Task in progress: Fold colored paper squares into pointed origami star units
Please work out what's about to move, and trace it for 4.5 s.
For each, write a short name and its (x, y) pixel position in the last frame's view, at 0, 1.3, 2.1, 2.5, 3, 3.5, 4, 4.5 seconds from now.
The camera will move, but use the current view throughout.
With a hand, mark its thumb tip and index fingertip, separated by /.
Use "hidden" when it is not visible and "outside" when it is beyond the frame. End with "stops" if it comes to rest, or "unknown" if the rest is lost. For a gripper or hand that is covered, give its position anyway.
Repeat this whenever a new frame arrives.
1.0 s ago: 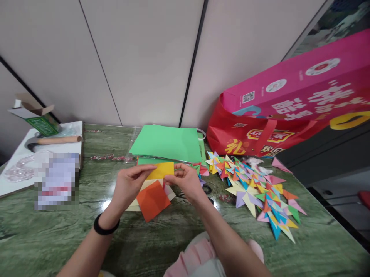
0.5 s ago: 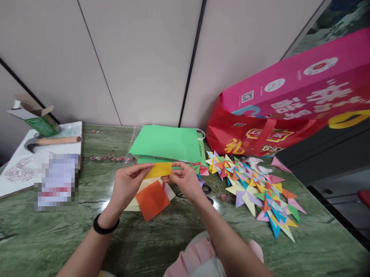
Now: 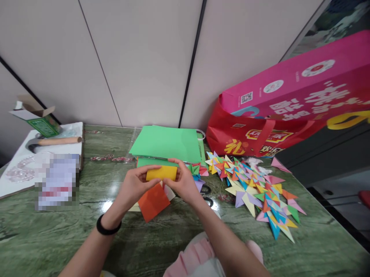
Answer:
yellow paper square: (162, 173) (160, 171) (161, 173) (161, 170) (156, 165) (157, 164) (163, 168) (166, 168)
left hand: (162, 180)/(163, 167) (160, 175)/(160, 156) (166, 180)/(166, 163) (166, 181)/(163, 160) (154, 167)/(154, 157) (156, 169)/(153, 155) (160, 172)/(157, 155) (163, 176)/(163, 167)
right hand: (164, 181)/(168, 161) (171, 172)/(165, 164) (167, 175)/(162, 170) (165, 174)/(161, 175) (156, 184)/(157, 185) (157, 181)/(157, 182) (164, 175)/(163, 176) (167, 172)/(167, 173)

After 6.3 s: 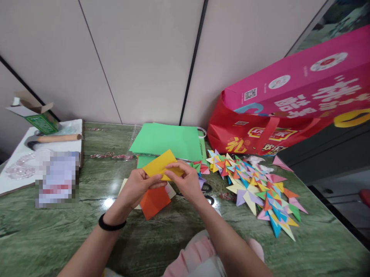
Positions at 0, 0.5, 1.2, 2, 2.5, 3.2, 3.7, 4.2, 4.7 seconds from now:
yellow paper square: (161, 165) (163, 164) (160, 163) (162, 167) (165, 166) (164, 180) (162, 184) (156, 184) (158, 186)
left hand: (166, 177)/(166, 175) (166, 175)/(165, 174) (163, 174)/(162, 171) (164, 176)/(156, 158) (160, 175)/(151, 154) (165, 176)/(161, 182) (162, 172)/(163, 177) (159, 170)/(158, 174) (162, 172)/(161, 175)
right hand: (166, 172)/(166, 170) (167, 177)/(174, 155) (167, 176)/(173, 155) (163, 176)/(176, 155) (166, 175)/(172, 158) (168, 171)/(168, 162) (168, 170)/(168, 168) (161, 180)/(162, 173) (162, 179)/(168, 174)

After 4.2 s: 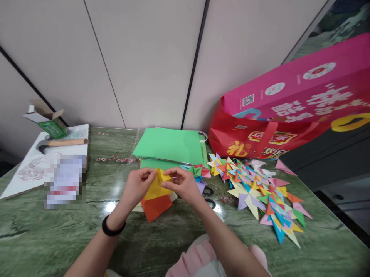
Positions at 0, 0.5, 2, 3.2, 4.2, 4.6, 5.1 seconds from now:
yellow paper square: (158, 186) (160, 188) (163, 190) stops
left hand: (161, 172)/(160, 176) (164, 174)/(163, 177) (167, 179)/(166, 180) (171, 185)/(165, 183) (166, 180)/(163, 181) stops
right hand: (163, 182)/(164, 175) (164, 181)/(170, 176) (166, 178)/(171, 176) (167, 175)/(168, 178) (166, 179)/(165, 177) stops

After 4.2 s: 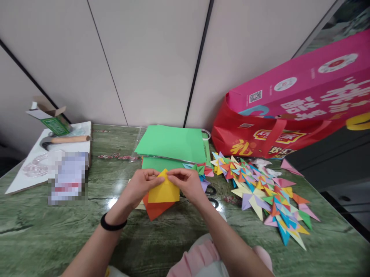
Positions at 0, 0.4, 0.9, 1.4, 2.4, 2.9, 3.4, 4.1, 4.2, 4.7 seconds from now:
left hand: (169, 178)/(165, 180) (168, 179)/(166, 180) (168, 179)/(165, 180) (169, 180)/(165, 180) (169, 181)/(166, 171) (172, 184)/(169, 171) (173, 183)/(169, 169) (169, 181)/(164, 166) (169, 181)/(164, 166) (173, 182)/(167, 167)
right hand: (168, 177)/(167, 175) (168, 177)/(166, 175) (168, 177)/(166, 175) (169, 176)/(166, 175) (168, 178)/(162, 178) (167, 175)/(170, 180) (169, 173)/(171, 181) (171, 172)/(175, 183) (170, 172)/(171, 181) (165, 178)/(168, 184)

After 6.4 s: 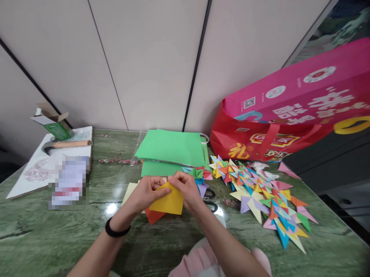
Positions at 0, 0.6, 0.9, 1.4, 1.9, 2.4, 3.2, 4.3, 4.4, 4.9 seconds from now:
yellow paper square: (169, 199) (163, 185) (163, 182) (167, 173) (169, 168) (170, 164) (171, 164) (173, 164) stops
left hand: (175, 190)/(166, 193) (163, 175)/(158, 172) (163, 176)/(158, 169) (165, 180)/(165, 174) (165, 180)/(166, 175) (163, 178)/(164, 175) (164, 175)/(162, 173) (166, 176)/(164, 172) (166, 176)/(163, 169) (168, 178)/(163, 166)
right hand: (169, 177)/(174, 184) (168, 178)/(169, 176) (169, 178)/(171, 171) (171, 178)/(167, 177) (171, 176)/(167, 178) (168, 178)/(170, 177) (169, 175)/(171, 176) (173, 173)/(178, 175) (173, 173)/(180, 173) (171, 175)/(183, 165)

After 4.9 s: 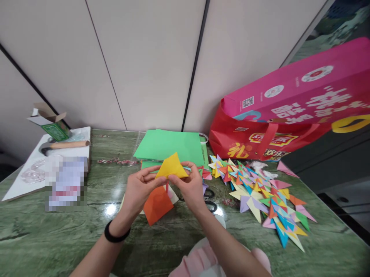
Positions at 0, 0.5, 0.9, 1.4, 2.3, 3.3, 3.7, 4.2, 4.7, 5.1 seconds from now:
yellow paper square: (172, 167) (171, 168) (171, 169) (172, 169) (168, 169) (170, 185) (167, 181) (168, 200) (163, 185) (167, 187)
left hand: (167, 178)/(162, 167) (167, 179)/(161, 171) (166, 180)/(161, 172) (166, 179)/(161, 172) (167, 180)/(165, 178) (168, 192)/(168, 190) (164, 177)/(163, 177) (170, 185)/(172, 190) (165, 175)/(163, 178) (169, 179)/(166, 182)
right hand: (170, 176)/(182, 165) (170, 177)/(175, 169) (167, 179)/(174, 167) (168, 178)/(176, 167) (171, 179)/(175, 165) (173, 177)/(172, 166) (171, 184)/(169, 170) (166, 182)/(166, 182) (169, 177)/(170, 173) (171, 177)/(171, 176)

